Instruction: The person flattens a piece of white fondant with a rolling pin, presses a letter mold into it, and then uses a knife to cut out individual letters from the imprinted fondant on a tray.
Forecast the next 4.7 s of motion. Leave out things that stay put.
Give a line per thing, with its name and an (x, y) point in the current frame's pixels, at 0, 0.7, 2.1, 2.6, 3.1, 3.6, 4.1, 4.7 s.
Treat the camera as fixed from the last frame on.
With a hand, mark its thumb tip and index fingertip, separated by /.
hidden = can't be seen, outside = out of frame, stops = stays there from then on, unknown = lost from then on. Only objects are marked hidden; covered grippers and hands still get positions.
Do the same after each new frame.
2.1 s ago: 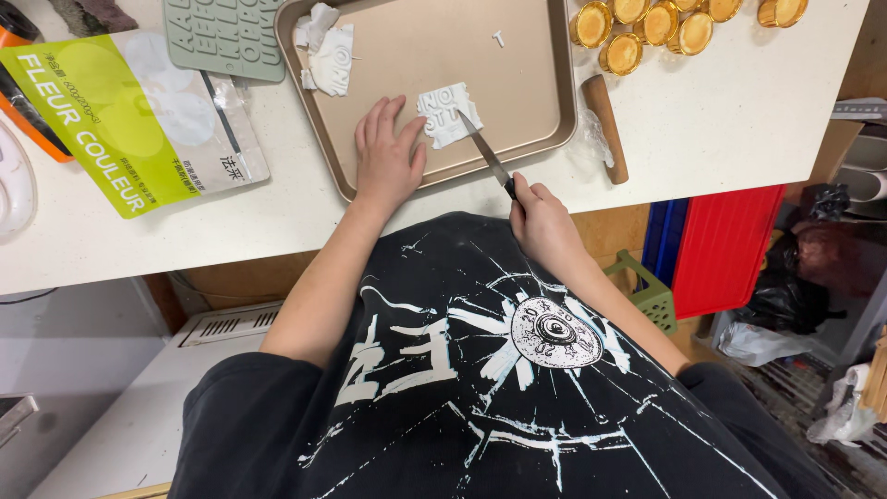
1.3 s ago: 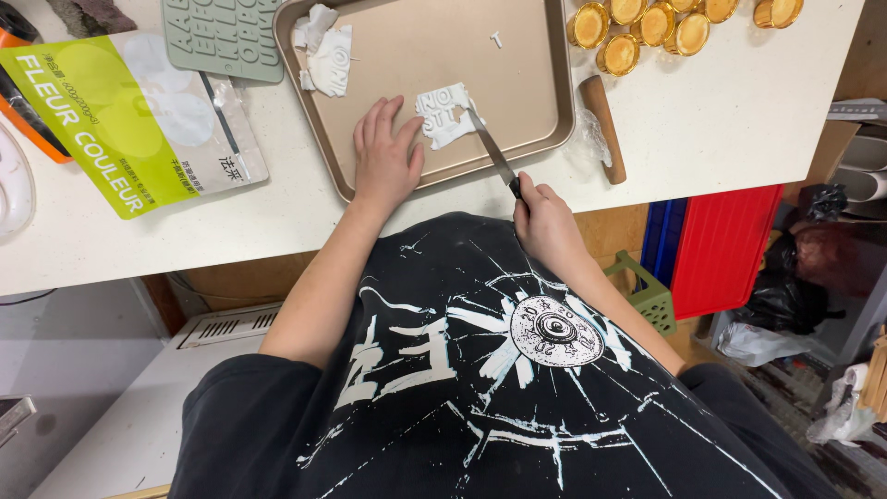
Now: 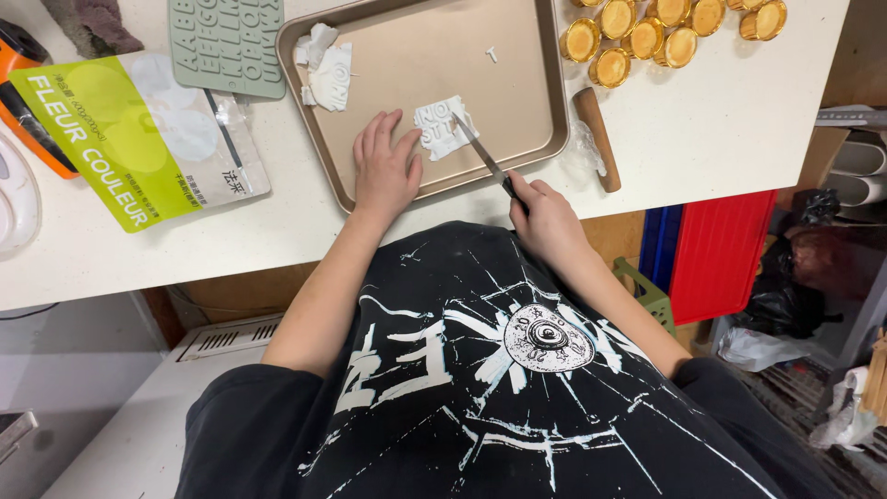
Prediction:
black-handled kitchen knife: (491, 162) (513, 155) (551, 111) (551, 152) (492, 171) (485, 180) (489, 184) (489, 186)
letter-imprinted white fondant piece: (442, 126) (442, 126) (411, 125) (428, 169) (399, 144) (404, 142) stops
left hand: (416, 160)/(418, 132) (418, 156)/(420, 129) (408, 142)/(416, 118) (418, 208)/(417, 198) (418, 187)/(413, 160) (420, 189)/(424, 160) (413, 185)/(415, 165) (421, 170)/(415, 164)
right hand: (515, 203)/(510, 172) (531, 196)/(528, 166) (569, 156)/(563, 122) (571, 195)/(566, 162) (525, 201)/(509, 171) (525, 205)/(507, 179) (527, 209)/(504, 182) (529, 212)/(507, 184)

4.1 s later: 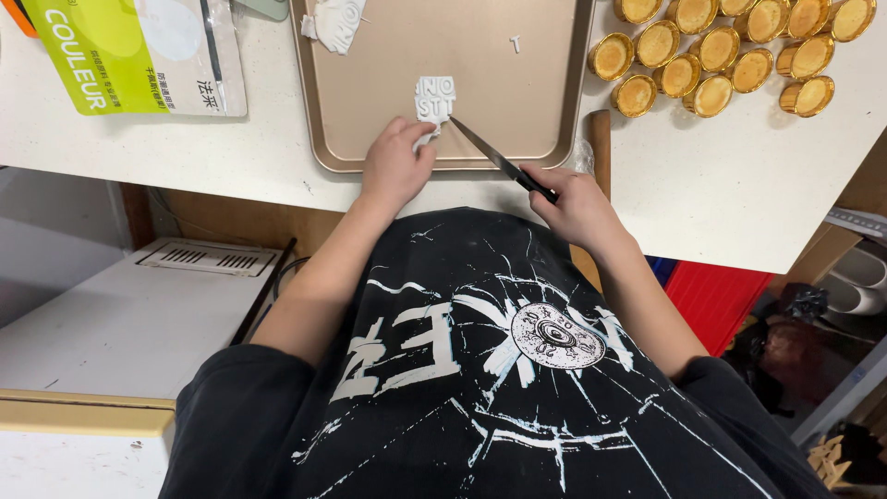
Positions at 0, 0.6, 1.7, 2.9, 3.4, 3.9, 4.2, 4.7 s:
black-handled kitchen knife: (503, 162) (502, 165) (511, 163) (499, 164) (506, 163) (503, 163) (502, 165) (485, 169)
left hand: (425, 147)/(431, 128) (435, 134)/(430, 127) (442, 129)/(434, 122) (436, 117)/(432, 116) (437, 123)/(434, 122) (432, 137)/(434, 128) (417, 144)/(414, 136) (424, 147)/(419, 130)
right hand: (535, 196)/(519, 164) (535, 199)/(520, 167) (543, 198)/(527, 166) (532, 197)/(516, 168) (538, 198)/(523, 169) (534, 196)/(517, 167) (531, 198)/(516, 168) (516, 199)/(503, 170)

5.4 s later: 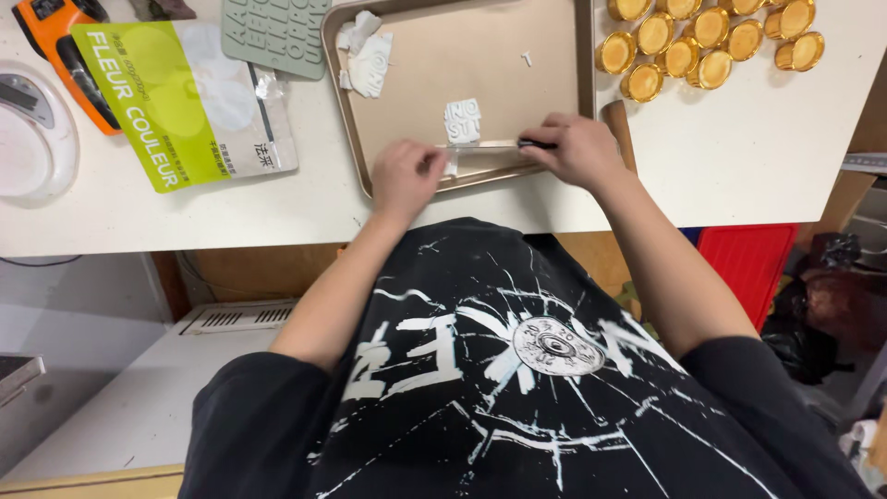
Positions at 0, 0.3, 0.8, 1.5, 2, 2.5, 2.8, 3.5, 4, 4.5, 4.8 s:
black-handled kitchen knife: (502, 143) (498, 141) (501, 142) (501, 143) (504, 149) (518, 147) (530, 156) (536, 150) (520, 173) (501, 177) (509, 180)
white fondant scrap strip: (449, 165) (454, 171) (454, 171) (454, 171) (454, 171) (460, 161) (452, 158) (370, 71) stops
left hand: (444, 155)/(434, 155) (444, 158)/(430, 157) (446, 158)/(436, 156) (445, 155)/(433, 157) (447, 164)/(434, 165) (458, 179)/(454, 150) (442, 160)/(442, 156) (443, 141)/(440, 120) (434, 151)/(432, 126) (438, 148)/(425, 120) (432, 151)/(422, 116)
right hand: (524, 150)/(524, 136) (521, 150)/(518, 133) (524, 153)/(521, 133) (523, 149)/(521, 131) (524, 154)/(521, 140) (544, 153)/(540, 153) (555, 170)/(546, 170) (559, 166)/(550, 163) (539, 206)/(533, 184) (522, 217)/(519, 176) (525, 219)/(520, 181)

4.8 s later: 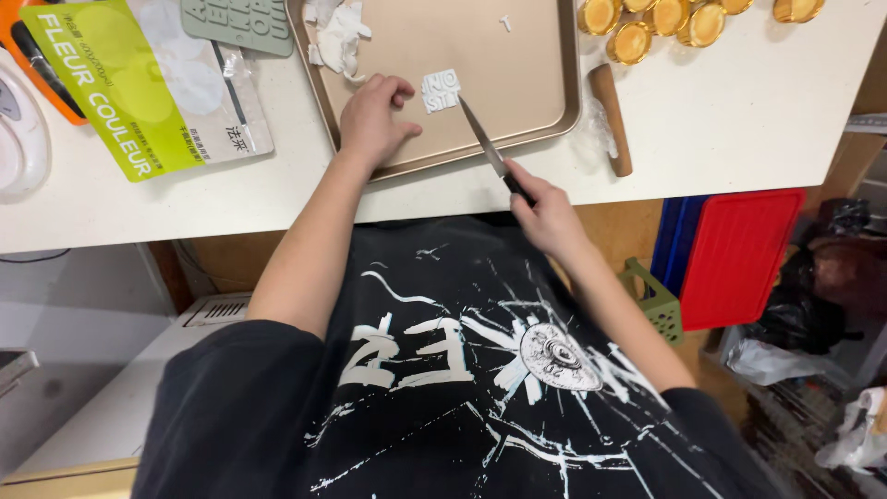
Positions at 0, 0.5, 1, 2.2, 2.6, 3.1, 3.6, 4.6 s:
black-handled kitchen knife: (495, 158) (477, 166) (470, 161) (473, 161) (461, 164) (481, 164) (474, 158) (473, 156)
left hand: (419, 132)/(407, 98) (426, 136)/(412, 104) (423, 130)/(413, 104) (425, 128)/(417, 102) (426, 126)/(419, 101) (441, 115)/(442, 109) stops
right hand: (511, 198)/(506, 159) (490, 216)/(489, 185) (482, 201)/(483, 171) (484, 197)/(483, 167) (479, 199)/(474, 170) (497, 205)/(495, 176) (489, 195)/(486, 166) (485, 193)/(484, 163)

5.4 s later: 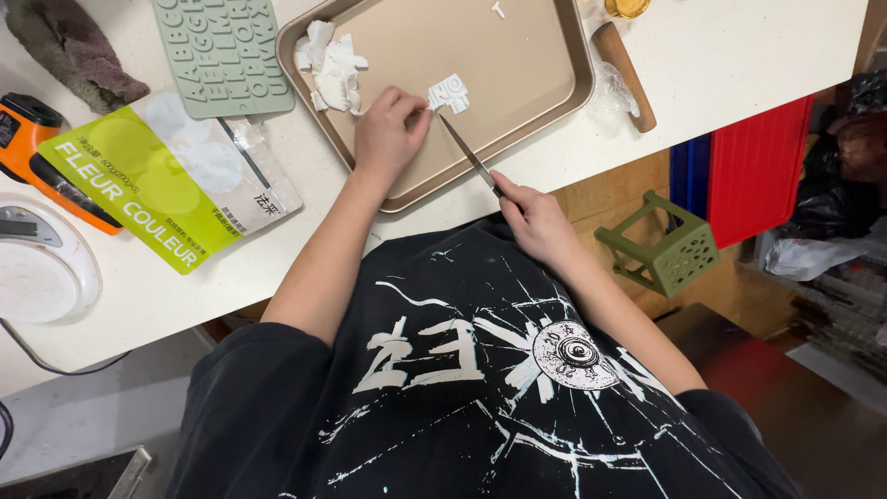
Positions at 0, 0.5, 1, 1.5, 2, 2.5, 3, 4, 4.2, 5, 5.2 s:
black-handled kitchen knife: (480, 166) (502, 168) (521, 144) (563, 91) (556, 95) (538, 85) (531, 89) stops
letter-imprinted white fondant piece: (448, 94) (447, 94) (446, 97) (468, 103) (480, 102) (484, 93) stops
left hand: (427, 112)/(425, 110) (433, 120)/(428, 101) (433, 104)/(427, 100) (454, 112)/(449, 106) (462, 107)/(458, 102) (461, 118)/(457, 92) (474, 130)/(463, 89) (474, 127)/(463, 92) (473, 126)/(462, 90) (465, 114)/(459, 93) (461, 111)/(458, 92)
right hand: (504, 202)/(494, 172) (525, 207)/(519, 176) (550, 180)/(538, 147) (591, 122)/(581, 99) (589, 94)/(576, 77) (569, 82)/(556, 67) (562, 89)/(548, 72) (560, 89)/(547, 74) stops

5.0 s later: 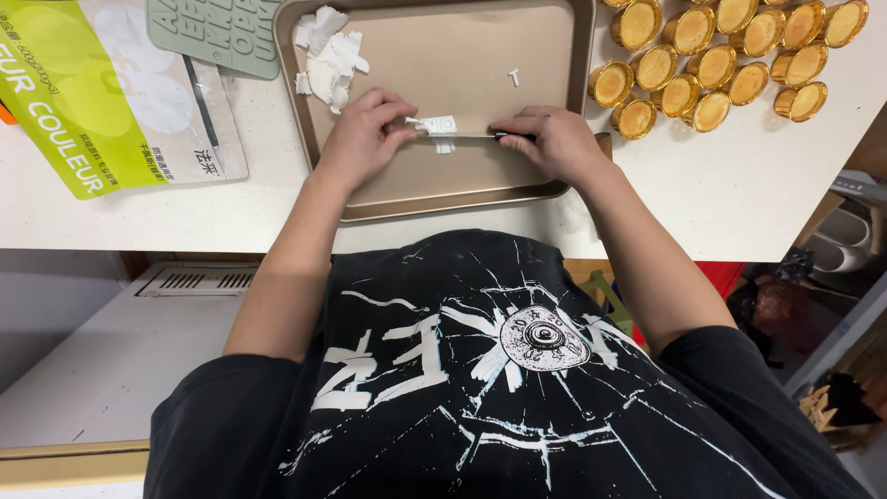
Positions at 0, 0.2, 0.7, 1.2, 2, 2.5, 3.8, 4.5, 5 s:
black-handled kitchen knife: (481, 134) (480, 131) (521, 127) (520, 158) (500, 192) (520, 151) (457, 180) (454, 176) (463, 188)
letter-imprinted white fondant piece: (438, 125) (439, 125) (435, 127) (428, 131) (432, 132) (480, 197) (430, 123) stops
left hand: (415, 136)/(414, 114) (412, 132)/(414, 114) (416, 138)/(413, 110) (415, 139)/(411, 131) (425, 137)/(418, 131) (471, 203)/(475, 183) (422, 139)/(415, 121) stops
right hand: (500, 143)/(496, 128) (501, 143)/(496, 127) (548, 148)/(541, 131) (542, 178)/(534, 164) (507, 231)/(509, 201) (488, 199)/(490, 179) (474, 228)/(472, 186) (469, 224)/(468, 183) (479, 235)/(476, 195)

